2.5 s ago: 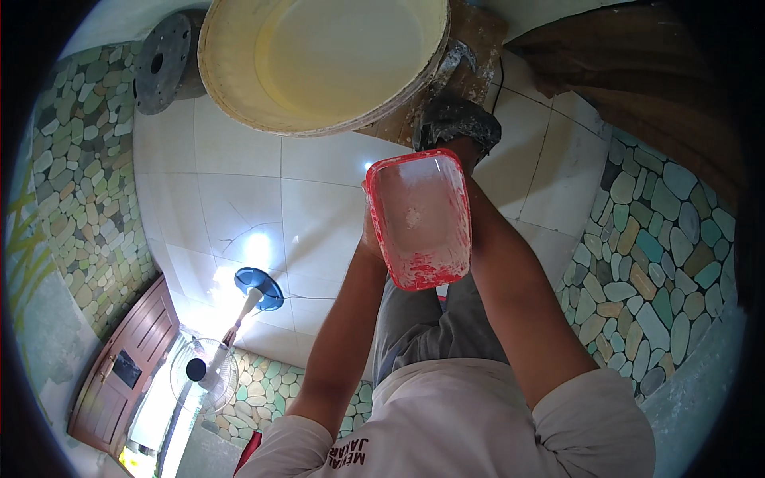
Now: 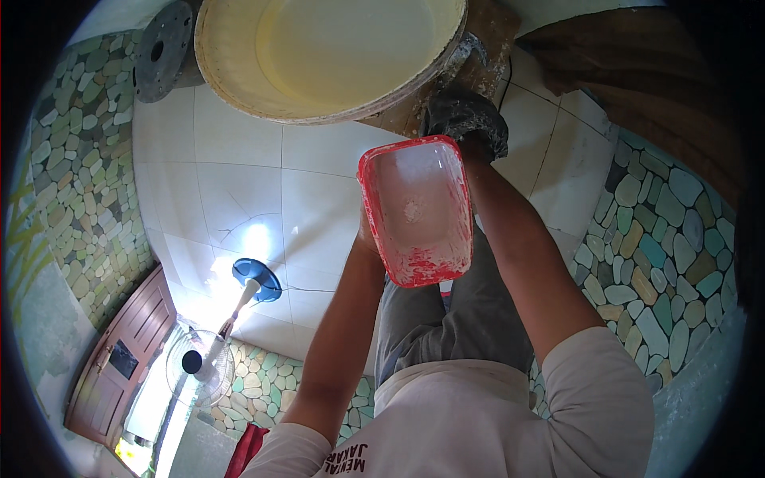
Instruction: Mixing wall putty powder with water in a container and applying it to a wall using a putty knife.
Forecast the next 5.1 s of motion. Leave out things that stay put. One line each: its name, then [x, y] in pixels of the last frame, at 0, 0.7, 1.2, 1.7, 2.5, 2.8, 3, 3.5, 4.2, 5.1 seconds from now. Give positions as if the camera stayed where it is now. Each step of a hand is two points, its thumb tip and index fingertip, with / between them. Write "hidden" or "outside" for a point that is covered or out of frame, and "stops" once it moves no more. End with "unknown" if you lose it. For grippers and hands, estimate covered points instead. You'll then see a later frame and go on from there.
red rectangular plastic container: hidden hidden [422, 216] [420, 219] [408, 225] [406, 223] [409, 219] [426, 196] [479, 186] [489, 267]
right hand: [441, 144]/[450, 132] [443, 132]/[455, 115] [454, 132]/[466, 126] [452, 135]/[465, 126] [461, 146]/[463, 137] [466, 149]/[466, 138] [469, 149]/[469, 139] [487, 143]/[485, 131] [478, 171]/[478, 148] [537, 278]/[506, 241]

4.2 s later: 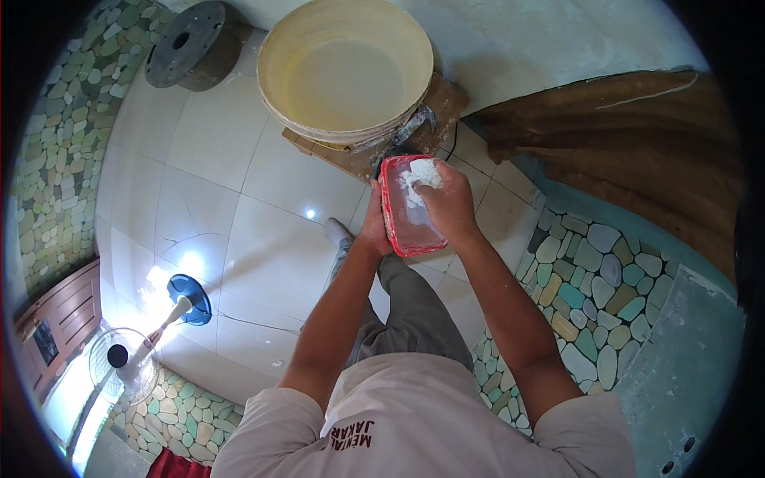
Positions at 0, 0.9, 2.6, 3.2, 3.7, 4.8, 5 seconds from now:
red rectangular plastic container: [414, 206] [418, 227] [333, 248] [331, 246] hidden [356, 257] [360, 258]
left hand: [371, 176]/[414, 172] [366, 189]/[432, 184] [251, 193]/[364, 183] [260, 187]/[366, 178] unknown
right hand: [415, 184]/[416, 171] [446, 212]/[428, 186] [326, 317]/[317, 287] [344, 316]/[322, 285] [356, 312]/[329, 275] [364, 287]/[345, 233] [383, 290]/[366, 242]

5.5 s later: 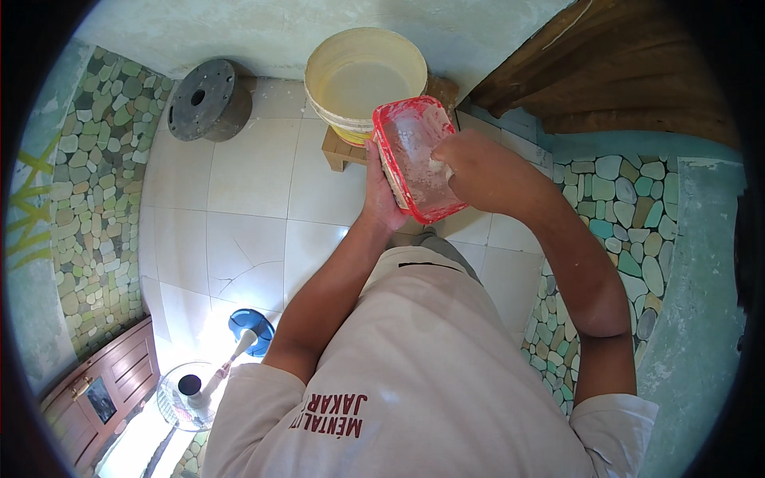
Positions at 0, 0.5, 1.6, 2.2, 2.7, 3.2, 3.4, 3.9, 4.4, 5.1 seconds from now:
red rectangular plastic container: [420, 159] [419, 160] [427, 161] [437, 156] [435, 158] [387, 179] [377, 192] [385, 191] [387, 199] [390, 202]
left hand: [363, 137]/[416, 123] [364, 133]/[420, 120] [380, 132]/[431, 124] [399, 126]/[445, 123] [384, 131]/[437, 124] [361, 158]/[396, 154] [355, 172]/[392, 170] [360, 170]/[399, 170] [358, 180]/[386, 182] [361, 186]/[388, 188]
right hand: [460, 175]/[442, 159] [447, 196]/[424, 175] [440, 136]/[429, 122] [457, 192]/[442, 171] [476, 128]/[457, 128] [479, 148]/[467, 146] [444, 165]/[439, 164] [425, 164]/[427, 161] [420, 151]/[422, 146] [415, 150]/[418, 144]

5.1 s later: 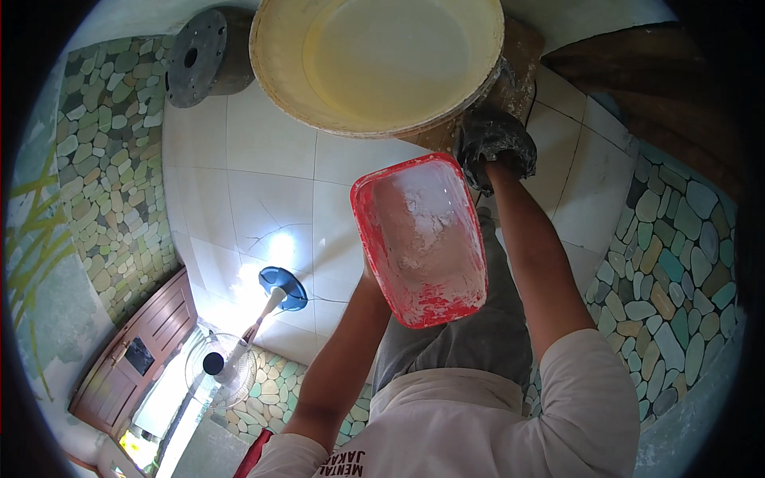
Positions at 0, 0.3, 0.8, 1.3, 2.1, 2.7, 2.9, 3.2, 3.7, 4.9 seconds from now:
red rectangular plastic container: [420, 240] [420, 242] [419, 244] [417, 245] [423, 244] [445, 228] [446, 226] [448, 223] [469, 204] [552, 188]
left hand: [375, 216]/[420, 210] [377, 216]/[420, 210] [377, 217]/[420, 212] [376, 217]/[417, 210] [385, 210]/[426, 203] [401, 196]/[443, 188] unknown
right hand: [474, 133]/[479, 122] [472, 135]/[478, 124] [471, 136]/[477, 125] [470, 135]/[477, 123] [487, 145]/[490, 135] [500, 164]/[498, 151] [500, 167]/[497, 153] [500, 166]/[498, 153] [525, 164]/[522, 148] [561, 174]/[554, 149]

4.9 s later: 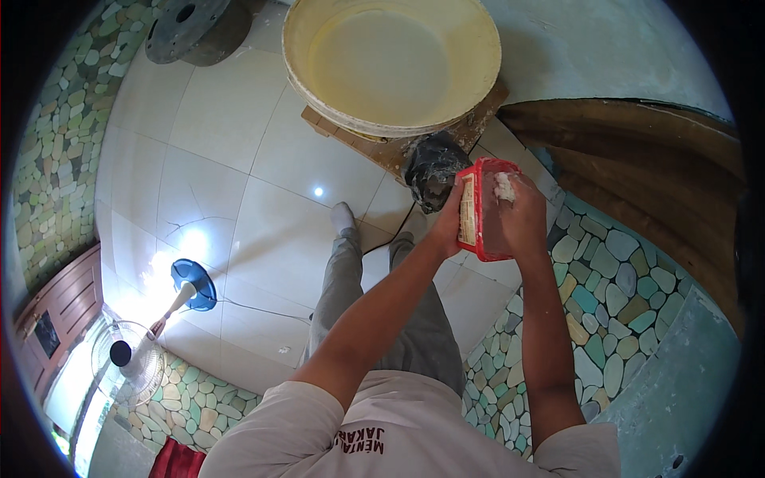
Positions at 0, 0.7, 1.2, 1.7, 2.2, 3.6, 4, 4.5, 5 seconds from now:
red rectangular plastic container: [493, 209] [494, 214] [485, 208] [469, 204] [461, 202] [473, 208] [470, 210] [467, 209] [465, 204]
left hand: [456, 175]/[491, 184] [461, 179]/[493, 188] [445, 170]/[486, 180] [429, 169]/[465, 175] [414, 164]/[460, 168] [432, 161]/[479, 166] [430, 162]/[479, 166] [424, 160]/[479, 163] [417, 161]/[467, 163]
right hand: [505, 196]/[504, 176] [517, 202]/[514, 180] [508, 202]/[505, 177] [499, 223]/[492, 209] [484, 237]/[475, 223] [503, 192]/[502, 166] [490, 203]/[484, 172] [496, 215]/[494, 191] [507, 212]/[505, 189]

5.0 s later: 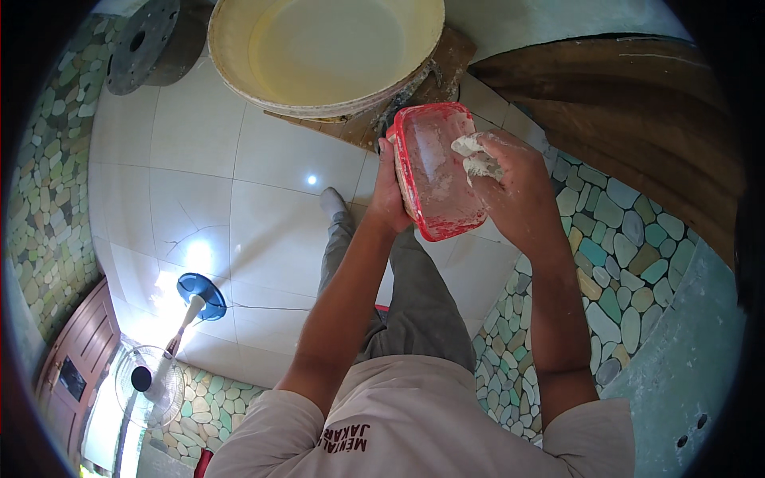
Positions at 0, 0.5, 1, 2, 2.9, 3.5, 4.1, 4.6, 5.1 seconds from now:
red rectangular plastic container: [436, 171] [419, 176] [409, 175] stops
left hand: [375, 135]/[433, 127] [363, 145]/[409, 141] [358, 141]/[413, 133] [364, 147]/[412, 138] [366, 148]/[414, 138] [362, 147]/[412, 137] [357, 147]/[408, 134] unknown
right hand: [477, 174]/[471, 148] [457, 179]/[454, 154] [454, 180]/[443, 155] [417, 182]/[411, 150] [427, 175]/[420, 149] [424, 173]/[415, 148] [414, 174]/[409, 144] [423, 177]/[414, 150] [423, 177]/[409, 144]

